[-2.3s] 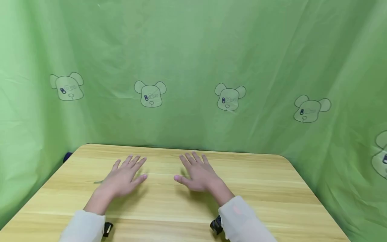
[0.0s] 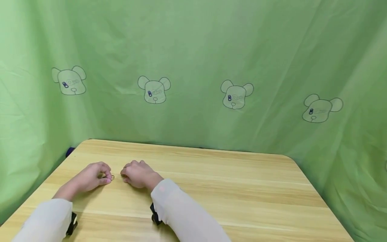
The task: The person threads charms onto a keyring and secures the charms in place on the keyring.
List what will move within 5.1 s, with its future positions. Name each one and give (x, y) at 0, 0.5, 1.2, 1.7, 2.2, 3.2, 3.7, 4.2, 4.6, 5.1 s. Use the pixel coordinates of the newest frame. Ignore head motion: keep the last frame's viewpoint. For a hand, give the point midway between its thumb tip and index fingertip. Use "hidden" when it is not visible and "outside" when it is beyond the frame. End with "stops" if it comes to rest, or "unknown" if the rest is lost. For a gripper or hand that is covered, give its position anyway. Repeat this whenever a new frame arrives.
brass key on a keyring: (109, 177) (110, 177) (111, 177) (117, 171) (130, 164) (167, 160) (186, 160) (193, 160) stops
small orange and blue charm: hidden hidden hidden hidden (143, 163) (175, 162) (189, 162) (195, 164) stops
left hand: (121, 180) (121, 180) (121, 175) (127, 164) (141, 155) (177, 151) (193, 150) (199, 152) stops
right hand: (134, 178) (136, 177) (139, 173) (140, 164) (149, 157) (183, 153) (198, 152) (205, 153) stops

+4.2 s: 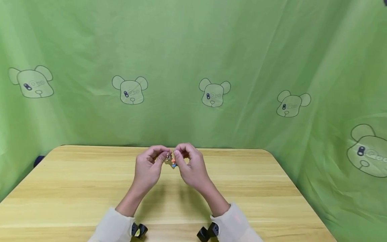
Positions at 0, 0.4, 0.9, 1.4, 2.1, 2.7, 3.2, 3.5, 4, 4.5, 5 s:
brass key on a keyring: (169, 159) (169, 160) (168, 162) (169, 162) (169, 163) (169, 164) (169, 164) (169, 164) stops
left hand: (179, 151) (180, 152) (181, 153) (182, 153) (181, 153) (181, 152) (180, 151) (181, 151) (181, 154) (180, 159) (180, 158)
right hand: (184, 152) (183, 153) (182, 154) (182, 154) (183, 155) (182, 155) (181, 155) (182, 155) (183, 156) (183, 160) (183, 161)

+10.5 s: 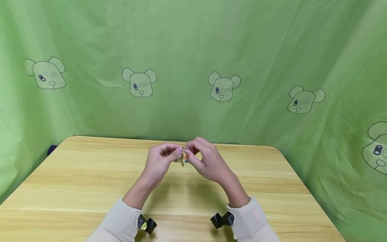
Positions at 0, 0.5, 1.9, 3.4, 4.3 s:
brass key on a keyring: (181, 158) (179, 157) (181, 159) (164, 175) (182, 184)
small orange and blue charm: (186, 159) (185, 160) (185, 159) (177, 184) (193, 190)
left hand: (192, 148) (191, 147) (191, 150) (174, 171) (191, 179)
right hand: (196, 152) (195, 152) (195, 152) (183, 177) (200, 183)

